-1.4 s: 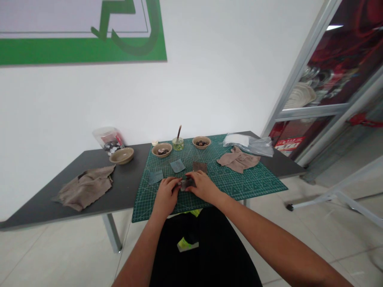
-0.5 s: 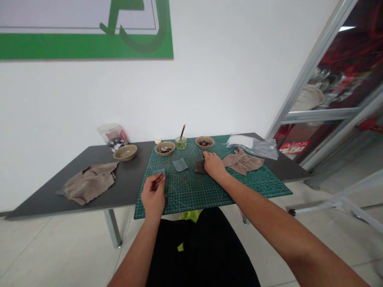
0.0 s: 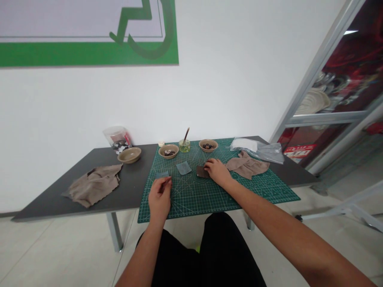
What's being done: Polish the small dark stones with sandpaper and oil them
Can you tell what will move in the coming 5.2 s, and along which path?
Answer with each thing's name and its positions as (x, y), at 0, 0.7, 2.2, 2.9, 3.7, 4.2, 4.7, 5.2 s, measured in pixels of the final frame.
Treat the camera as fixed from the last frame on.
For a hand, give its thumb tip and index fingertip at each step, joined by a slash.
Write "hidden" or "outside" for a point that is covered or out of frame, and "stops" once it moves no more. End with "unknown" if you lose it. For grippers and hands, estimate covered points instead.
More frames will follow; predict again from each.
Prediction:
brown sandpaper piece: (202, 171) (201, 161) (185, 183) (185, 183) (186, 182) (181, 181) (178, 182) (184, 179)
small dark stone: (165, 183) (170, 184) (178, 185) (178, 184) (178, 184) (178, 184) (176, 187) (176, 183)
left hand: (170, 182)/(170, 180) (176, 182)/(172, 180) (178, 185)/(179, 183) (179, 185)/(181, 184) (179, 185)/(178, 183) (178, 186)/(178, 184) (177, 187)/(177, 185) (176, 185)/(175, 180)
right hand: (205, 169)/(204, 168) (201, 166)/(200, 166) (181, 182)/(180, 182) (183, 182)/(180, 182) (182, 180)/(181, 180) (182, 185)/(175, 180) (181, 190)/(172, 181) (186, 182)/(180, 174)

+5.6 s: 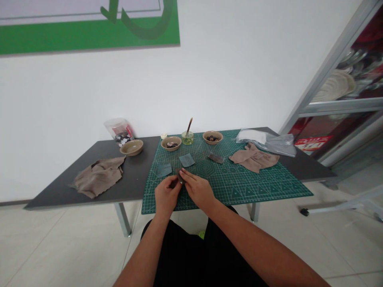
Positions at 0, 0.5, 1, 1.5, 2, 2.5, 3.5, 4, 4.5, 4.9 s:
brown sandpaper piece: (181, 175) (180, 176) (190, 176) (189, 180) (189, 176) (190, 179) (190, 179) (190, 177) (191, 178) (201, 169)
left hand: (180, 180)/(181, 180) (179, 179)/(179, 178) (181, 178)/(180, 173) (184, 180)/(186, 179) (186, 185)/(188, 181) (186, 184)/(189, 180) (186, 184)/(189, 180) (187, 185)/(192, 174) (183, 182)/(189, 177) (178, 178)/(181, 174)
right hand: (185, 183)/(175, 173) (186, 182)/(176, 173) (193, 177)/(194, 167) (191, 181)/(188, 180) (190, 184)/(191, 185) (193, 182)/(193, 184) (192, 181)/(192, 184) (193, 180)/(189, 180) (194, 183)/(192, 171) (202, 177)/(203, 170)

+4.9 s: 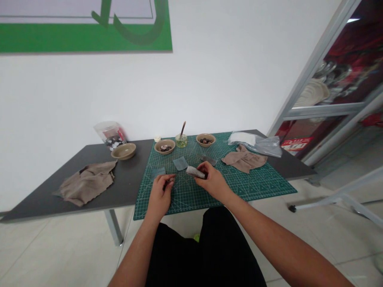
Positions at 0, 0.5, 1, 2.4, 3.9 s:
brown sandpaper piece: (194, 171) (200, 157) (190, 159) (195, 158) (195, 158)
blue-gray sandpaper piece: (180, 163) (180, 163) (180, 163) (184, 175) (183, 179)
left hand: (171, 181)/(175, 177) (173, 181)/(171, 178) (172, 182)/(168, 180) (180, 180)/(180, 178) (178, 181)/(179, 179)
right hand: (195, 179)/(196, 172) (198, 164)/(199, 156) (184, 162)/(185, 159) (180, 176)/(180, 174) (180, 179)/(179, 179)

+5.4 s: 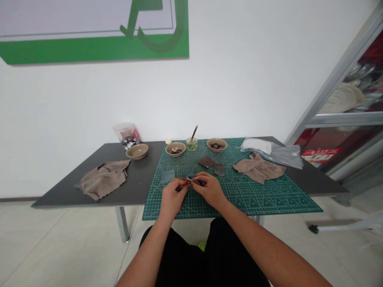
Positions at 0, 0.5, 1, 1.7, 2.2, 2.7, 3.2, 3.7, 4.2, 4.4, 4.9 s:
blue-gray sandpaper piece: (191, 180) (191, 181) (193, 179) (188, 180) (188, 177) (186, 183) (192, 181) (191, 183) (191, 187) stops
small dark stone: (188, 183) (188, 182) (185, 180) (184, 182) (184, 181) (182, 187) (183, 183) (189, 188) (195, 190) (196, 190) (200, 188)
left hand: (188, 184)/(189, 186) (188, 184)/(189, 185) (187, 182)/(186, 180) (185, 183)/(186, 183) (184, 183)/(183, 181) (186, 186)/(186, 187) (184, 184)/(183, 183) (188, 187)/(186, 189) (190, 195)/(192, 191) stops
right hand: (192, 183)/(189, 181) (191, 183)/(188, 182) (192, 180)/(191, 180) (192, 187)/(181, 178) (193, 186)/(183, 177) (193, 190)/(183, 179) (197, 185)/(190, 179) (191, 192)/(188, 187) (194, 193)/(193, 196) (194, 193)/(194, 195) (198, 190)/(197, 192)

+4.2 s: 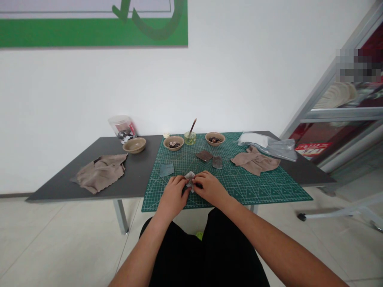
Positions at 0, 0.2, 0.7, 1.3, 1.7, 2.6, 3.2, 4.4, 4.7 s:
blue-gray sandpaper piece: (190, 180) (191, 181) (192, 181) (191, 181) (193, 183) (183, 159) (189, 161) stops
blue-gray sandpaper piece: (166, 170) (166, 170) (166, 170) (166, 170) (166, 170) (165, 167) (163, 165) (185, 183) (186, 182)
small dark stone: (193, 183) (195, 183) (198, 180) (196, 180) (209, 167) (209, 166) (207, 168) (188, 181) (189, 182)
left hand: (188, 187)/(191, 183) (188, 188)/(190, 184) (190, 186)/(190, 185) (188, 186)/(190, 184) (188, 185)/(189, 172) (180, 163)/(182, 161) (165, 169)/(166, 161) (180, 183)/(186, 178) (182, 182)/(185, 177)
right hand: (192, 186)/(192, 188) (193, 185)/(193, 187) (196, 182)/(195, 184) (196, 182)/(195, 181) (206, 169)/(207, 162) (206, 169)/(209, 162) (205, 171)/(204, 167) (188, 186)/(186, 186) (189, 186)/(187, 187)

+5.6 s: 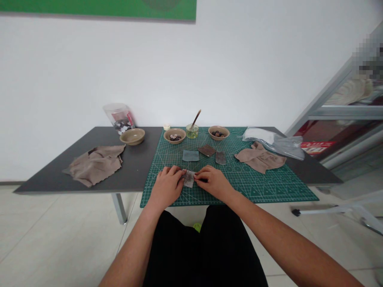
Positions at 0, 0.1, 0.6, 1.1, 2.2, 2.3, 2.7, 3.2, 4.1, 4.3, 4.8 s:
blue-gray sandpaper piece: (189, 179) (188, 178) (188, 178) (187, 180) (188, 178) (187, 177) (188, 177) (187, 176) (176, 168) (175, 167) (193, 166)
small dark stone: (196, 177) (191, 182) (194, 173) (194, 173) (191, 171) (191, 176) (194, 173) (205, 164) (205, 167) (205, 166) (199, 163)
left hand: (183, 179)/(187, 172) (183, 179)/(186, 173) (182, 180)/(185, 172) (189, 185)/(187, 174) (183, 185)/(184, 186) (183, 185)/(184, 186) (184, 184)/(184, 186) (185, 178)/(187, 169) (178, 171)/(179, 168) (178, 170)/(177, 170) (197, 167)/(197, 163)
right hand: (193, 181)/(191, 182) (191, 182)/(188, 183) (191, 178)/(189, 179) (193, 176)/(192, 176) (192, 177)/(190, 178) (192, 178)/(190, 179) (193, 178)/(192, 179) (203, 169)/(203, 161) (204, 171)/(202, 168) (204, 170)/(202, 167) (199, 167)/(198, 165)

